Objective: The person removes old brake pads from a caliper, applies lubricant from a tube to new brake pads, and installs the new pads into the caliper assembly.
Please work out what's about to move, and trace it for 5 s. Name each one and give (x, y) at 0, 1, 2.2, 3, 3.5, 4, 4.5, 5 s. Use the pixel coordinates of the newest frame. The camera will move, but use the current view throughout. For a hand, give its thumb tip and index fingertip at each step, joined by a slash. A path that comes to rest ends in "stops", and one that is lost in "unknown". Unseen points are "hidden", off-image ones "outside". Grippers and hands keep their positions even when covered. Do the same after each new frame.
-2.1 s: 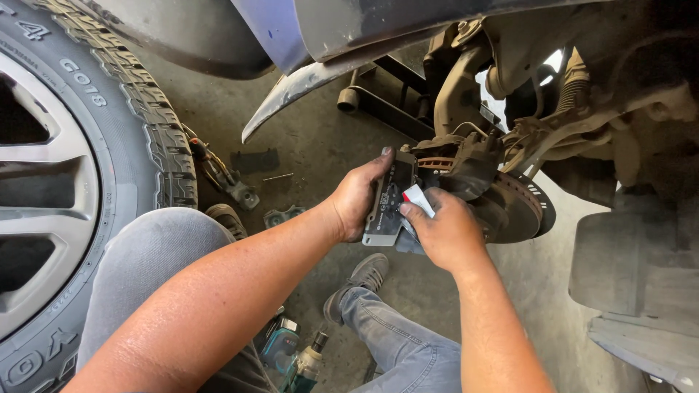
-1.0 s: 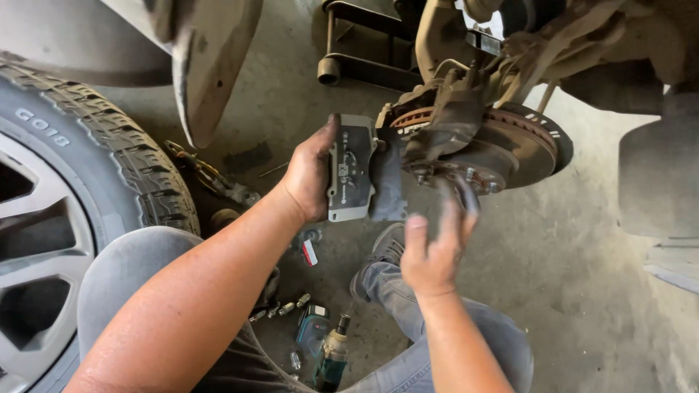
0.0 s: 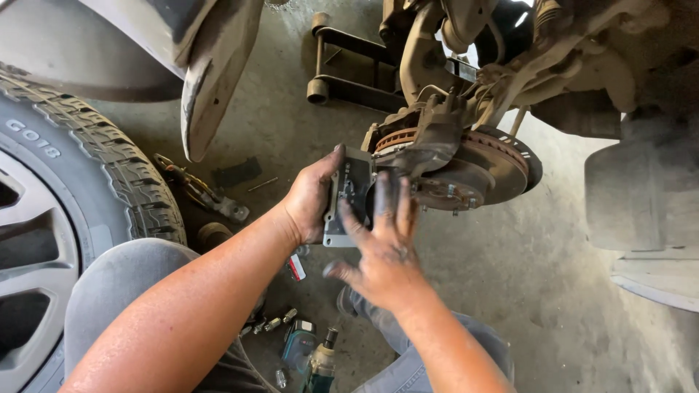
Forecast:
brake pad with grey backing plate: (348, 199) (340, 186) (343, 194) (345, 200) (344, 203) (348, 198) (344, 195) (343, 195)
black brake pad shim: (376, 199) (369, 186) (369, 193) hidden hidden (377, 200) stops
left hand: (346, 146)/(372, 174) (327, 138)/(361, 167) (335, 133)/(371, 169) (343, 139)/(372, 173) (338, 142)/(370, 180) (334, 136)/(373, 174) (329, 137)/(369, 170) (328, 136)/(371, 171)
right hand: (327, 280)/(338, 202) (327, 283)/(341, 214) (332, 258)/(340, 186) (330, 232)/(352, 166) (321, 231)/(340, 162) (340, 222)/(366, 158) (328, 259)/(333, 184) (347, 276)/(348, 210)

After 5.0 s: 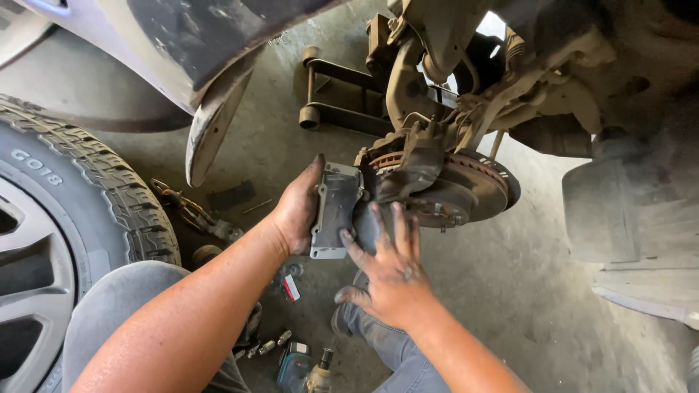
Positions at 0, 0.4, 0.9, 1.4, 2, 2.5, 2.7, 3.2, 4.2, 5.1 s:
brake pad with grey backing plate: (335, 211) (339, 215) (338, 208) (335, 202) (331, 203) (332, 201) (334, 206) (354, 206) (347, 220) (351, 215)
black brake pad shim: (366, 213) (369, 219) (367, 214) (365, 179) (362, 174) (387, 199) (398, 225) (339, 255) (339, 252) (335, 251)
left hand: (320, 156)/(361, 188) (325, 160)/(365, 194) (325, 153)/(361, 187) (321, 149)/(355, 180) (318, 146)/(360, 174) (312, 143)/(361, 174) (329, 157)/(361, 188) (369, 233)/(374, 235) (356, 231)/(361, 222) (355, 235)/(361, 228)
right hand: (341, 289)/(340, 226) (334, 307)/(339, 242) (333, 277)/(343, 212) (321, 231)/(346, 174) (311, 264)/(322, 203) (407, 223)/(429, 193) (430, 243)/(441, 203) (370, 207)/(386, 153) (335, 278)/(370, 197) (345, 256)/(387, 183)

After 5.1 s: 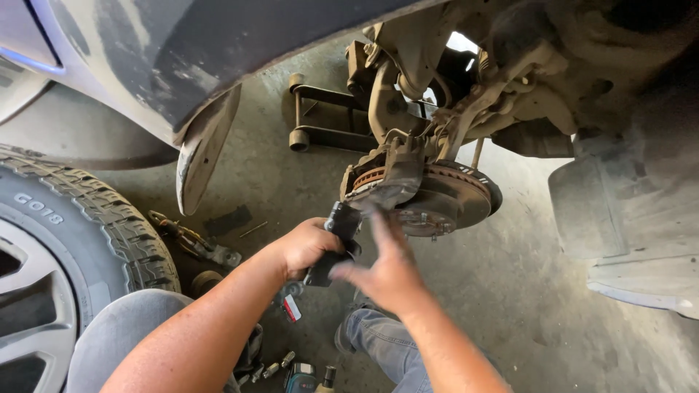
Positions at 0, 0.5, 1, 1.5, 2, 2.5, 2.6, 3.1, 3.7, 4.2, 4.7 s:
brake pad with grey backing plate: (340, 231) (338, 262) (352, 230) (354, 231) (315, 214) (306, 214) (309, 223) (326, 169) (345, 137) (339, 168) (350, 160)
black brake pad shim: (327, 267) (340, 258) (351, 229) (352, 231) (311, 212) (301, 211) (305, 217) (321, 165) (342, 140) (334, 166) (344, 159)
left hand: (344, 251)/(350, 244) (359, 265)/(360, 255) (363, 253)/(341, 218) (358, 259)/(340, 214) (330, 230)/(305, 209) (322, 222)/(300, 208) (324, 225)/(302, 209) (341, 175)/(324, 162) (363, 149)/(347, 133) (352, 163)/(344, 165) (350, 174)/(348, 161)
right hand: (334, 272)/(370, 199) (363, 235)/(376, 199) (363, 228)/(378, 195) (359, 231)/(374, 199) (401, 184)/(418, 177) (437, 154)/(454, 136) (439, 152)/(457, 138) (466, 126)/(475, 131) (472, 129)/(484, 128) (473, 133)/(489, 119) (471, 136)/(487, 126)

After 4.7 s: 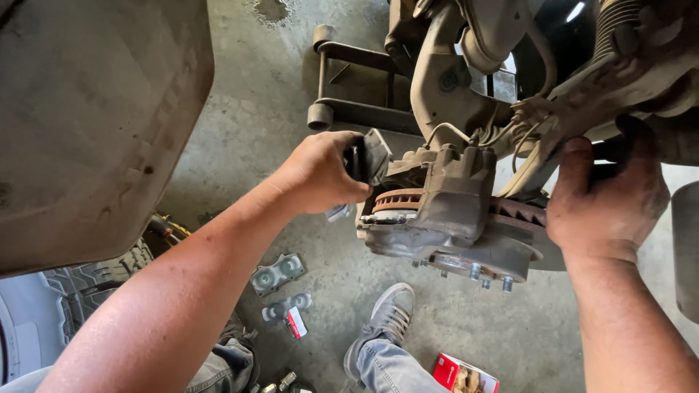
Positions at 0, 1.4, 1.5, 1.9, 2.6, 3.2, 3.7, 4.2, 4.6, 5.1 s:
brake pad with grey backing plate: (366, 166) (333, 183) (337, 185) (349, 178) (364, 171) (369, 172) (392, 172) (402, 175) stops
left hand: (364, 190)/(363, 167) (369, 184)/(340, 180) (370, 185)/(348, 187) (372, 171)/(358, 182) (410, 139)/(386, 140) (366, 190)/(365, 166) (368, 184)/(364, 175) (380, 187)/(377, 177) (381, 183)/(394, 165) (387, 198)/(390, 158)
right hand: (580, 142)/(616, 125) (576, 145)/(610, 124) stops

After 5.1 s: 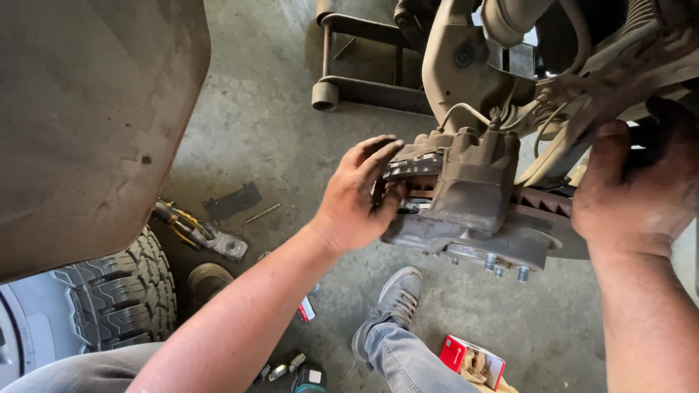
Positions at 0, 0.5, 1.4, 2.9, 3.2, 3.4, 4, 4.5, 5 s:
brake pad with grey backing plate: (414, 167) (428, 170) (415, 171) stops
metal pad retaining pin: (262, 213) (262, 213) (262, 213) hidden (274, 213) (274, 213) (302, 207) (296, 193) (313, 188)
left hand: (399, 187)/(402, 144) (420, 205)/(420, 150) (333, 89)/(347, 68) (318, 163)/(307, 148) (265, 220)/(264, 219) (262, 221)/(258, 224) (289, 205)/(280, 210) (294, 189)/(305, 193) (299, 151)/(310, 173)

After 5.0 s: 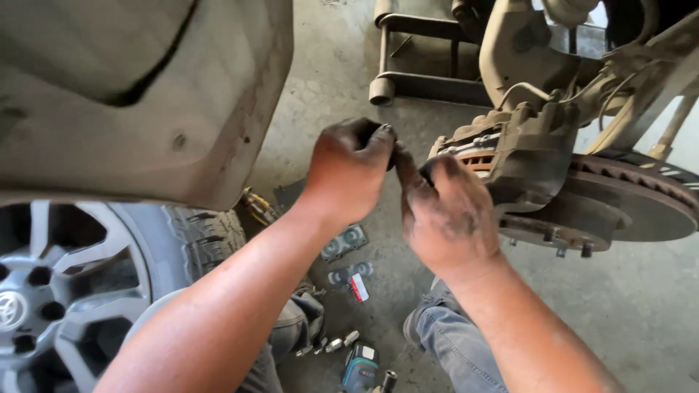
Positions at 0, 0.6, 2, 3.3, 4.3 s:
metal pad retaining pin: (394, 147) (386, 144) (397, 184) (454, 213) (478, 204)
left hand: (379, 124)/(386, 143) (391, 139)/(396, 157) (387, 150)/(386, 174) (429, 237)/(431, 233) (461, 189)/(481, 167)
right hand: (413, 179)/(398, 156) (411, 180)/(401, 143) (412, 238)/(404, 208) (442, 217)/(437, 216) (486, 208)/(467, 221)

